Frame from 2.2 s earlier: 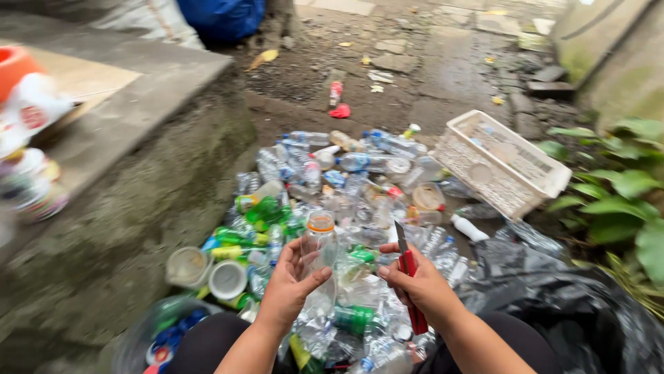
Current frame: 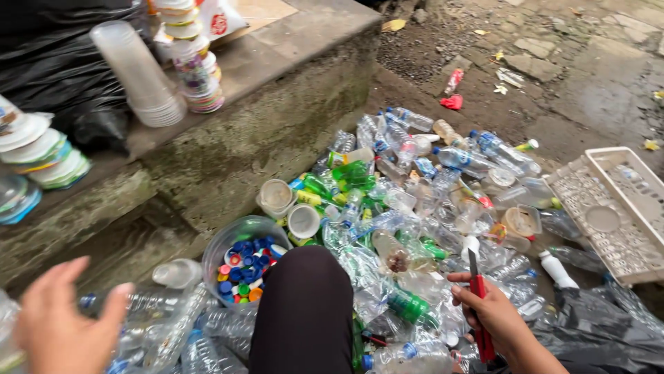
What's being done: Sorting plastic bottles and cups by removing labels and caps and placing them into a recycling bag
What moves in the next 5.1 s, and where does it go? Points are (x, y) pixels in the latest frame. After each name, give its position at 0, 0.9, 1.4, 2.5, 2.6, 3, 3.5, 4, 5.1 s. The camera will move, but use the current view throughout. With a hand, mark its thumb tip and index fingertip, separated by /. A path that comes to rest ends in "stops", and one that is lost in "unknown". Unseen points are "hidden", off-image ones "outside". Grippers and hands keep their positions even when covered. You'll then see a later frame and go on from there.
red utility knife: (479, 306) (535, 281) (527, 270) (542, 264) (544, 264) (551, 266) (549, 269) (542, 269) (494, 281)
clear bottle with green neck ring: (418, 260) (418, 260) (418, 260) (427, 249) (426, 250) (426, 251) (432, 244) (452, 202) (465, 221)
green bottle label: (432, 248) (432, 248) (432, 248) (437, 250) (436, 251) (435, 249) (446, 241) (459, 199) (464, 211)
left hand: (118, 293)/(76, 266) (423, 198)/(420, 178) (385, 228)/(380, 216) (424, 273)/(430, 264) (424, 275)/(428, 267) (420, 272)/(418, 269) (433, 253)/(435, 251) (438, 213)/(435, 200) (446, 240)/(447, 219)
right hand: (456, 289)/(450, 280) (515, 257)/(509, 249) (510, 249)/(504, 243) (525, 243)/(516, 236) (528, 242)/(519, 236) (534, 243)/(524, 238) (534, 246)/(527, 238) (529, 244)/(528, 236) (490, 257)/(477, 245)

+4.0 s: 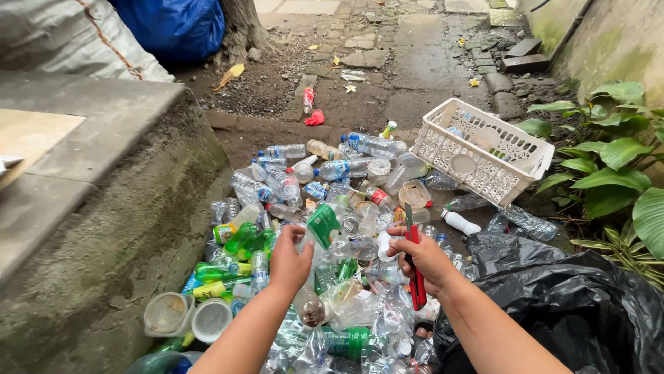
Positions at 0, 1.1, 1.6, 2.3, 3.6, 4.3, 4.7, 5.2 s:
red utility knife: (414, 260) (377, 302) (365, 291) (367, 301) (356, 299) (364, 303) (365, 306) (354, 291)
clear bottle with green neck ring: (315, 235) (326, 260) (324, 263) (329, 271) (322, 272) (310, 260) (326, 277) (320, 276)
green bottle label: (324, 224) (322, 245) (322, 250) (326, 265) (320, 266) (306, 254) (325, 272) (318, 272)
left hand: (314, 248)/(305, 236) (318, 285)/(314, 258) (316, 288)/(314, 260) (325, 280)/(321, 266) (320, 279)/(313, 263) (301, 259)/(295, 248) (320, 275)/(315, 264) (314, 276)/(306, 265)
right hand: (392, 243)/(392, 232) (361, 281)/(351, 269) (354, 294)/(354, 271) (350, 277)/(344, 252) (343, 275)/(343, 250) (347, 274)/(345, 252) (348, 274)/(345, 250) (344, 294)/(345, 258)

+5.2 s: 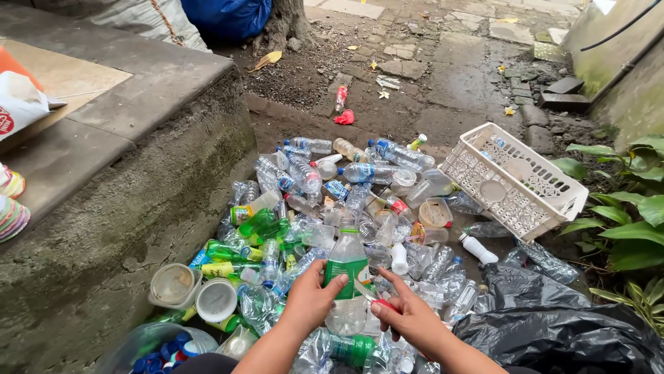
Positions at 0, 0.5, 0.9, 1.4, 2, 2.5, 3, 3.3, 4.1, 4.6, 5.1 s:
red utility knife: (383, 306) (384, 300) (407, 303) (404, 318) (415, 308) (413, 316) (405, 318) (426, 309) outside outside outside
clear bottle with green neck ring: (347, 283) (349, 299) (353, 291) (351, 273) (353, 272) (358, 277) (358, 283) (362, 290) (343, 263) (339, 263) (336, 262)
green bottle label: (347, 278) (349, 294) (354, 285) (349, 266) (350, 268) (352, 271) (365, 265) (382, 273) outside outside outside
left hand: (343, 282)/(334, 268) (349, 296)/(336, 282) (345, 284)/(333, 271) (342, 275)/(334, 260) (338, 267)/(335, 253) (342, 269)/(340, 259) (357, 282)/(348, 264) (351, 289)/(338, 263) (334, 276)/(322, 256) (330, 272)/(317, 251) (326, 270)/(311, 249)
right hand: (374, 307)/(376, 270) (370, 305)/(376, 267) (390, 281)/(390, 262) (378, 287)/(374, 261) (401, 276)/(379, 262) (393, 283)/(372, 270) (386, 291)/(369, 279) (415, 277)/(397, 263) outside outside outside

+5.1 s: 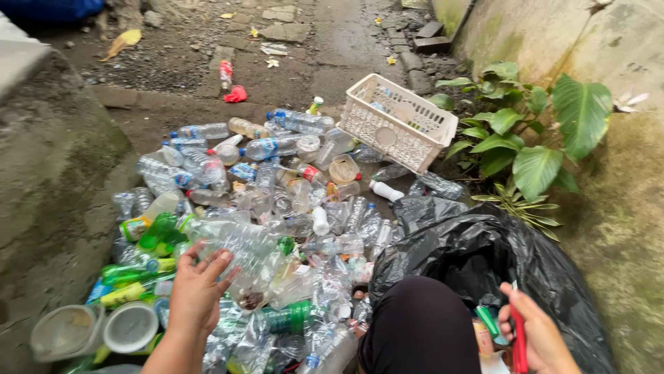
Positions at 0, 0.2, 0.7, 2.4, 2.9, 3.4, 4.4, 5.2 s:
red utility knife: (518, 332) (496, 285) (296, 311) (323, 291) (338, 272) (328, 278) (330, 281) (332, 281)
clear bottle with green neck ring: (234, 247) (217, 244) outside hidden hidden hidden hidden hidden
large crumpled clear bottle: (142, 343) (142, 343) (142, 343) (142, 343) (142, 343) (215, 326) (220, 316) (226, 303)
left hand: (223, 259)/(203, 242) (205, 255)/(185, 242) outside unknown
right hand: (517, 296)/(503, 290) (505, 251)/(480, 239) (271, 284)/(259, 283) (296, 266)/(286, 268) (313, 244)/(306, 246) (303, 251)/(298, 253) stops

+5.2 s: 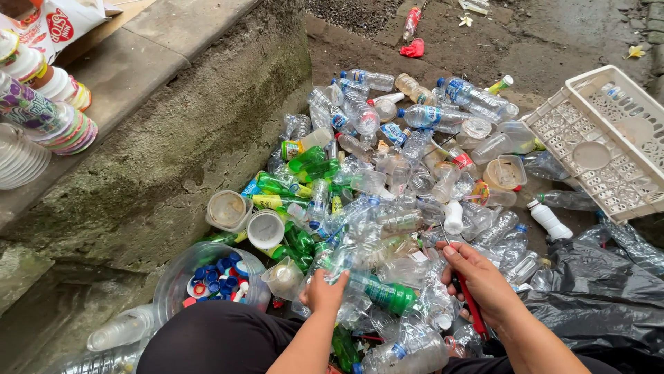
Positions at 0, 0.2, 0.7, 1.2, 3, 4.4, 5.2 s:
red utility knife: (466, 291) (465, 293) hidden hidden hidden (446, 289) (447, 285)
large crumpled clear bottle: (353, 255) (356, 253) outside outside hidden hidden hidden
small clear bottle with blue label: (319, 199) (319, 199) hidden hidden (325, 196) (383, 251) (379, 246)
blue bottle cap: hidden hidden hidden hidden (317, 214) (335, 234) (336, 229)
left hand: (347, 272)/(332, 278) (349, 266)/(340, 268) outside outside (326, 211)/(312, 208) (332, 248)/(336, 231) (333, 230)/(331, 231)

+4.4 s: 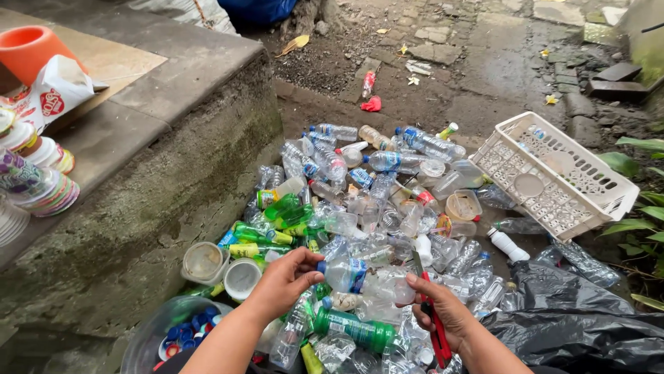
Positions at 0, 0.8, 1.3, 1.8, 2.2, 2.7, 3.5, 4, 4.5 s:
red utility knife: (431, 310) (431, 305) (433, 310) (450, 285) (455, 257) (432, 323) (420, 326) (405, 339) (405, 349)
small clear bottle with blue label: (368, 280) (363, 275) (369, 271) (371, 267) (398, 247) (382, 254) (363, 265) (358, 290) (361, 293)
blue bottle cap: (322, 268) (320, 263) (324, 262) (294, 263) (126, 357) hidden hidden hidden hidden
left hand: (319, 279)/(322, 262) (320, 262)/(317, 264) (325, 269)/(323, 257) (293, 267)/(288, 273) (135, 360)/(121, 355) (296, 315)/(283, 286) (344, 265)/(338, 246) (354, 293)/(350, 258) (359, 299)/(353, 261)
right hand: (415, 277)/(412, 295) (411, 279)/(404, 280) (421, 273)/(412, 284) (425, 287)/(422, 257) (441, 266)/(439, 255) (426, 278)/(407, 275) (395, 312)/(403, 282) (400, 312)/(379, 284) (394, 314)/(380, 278)

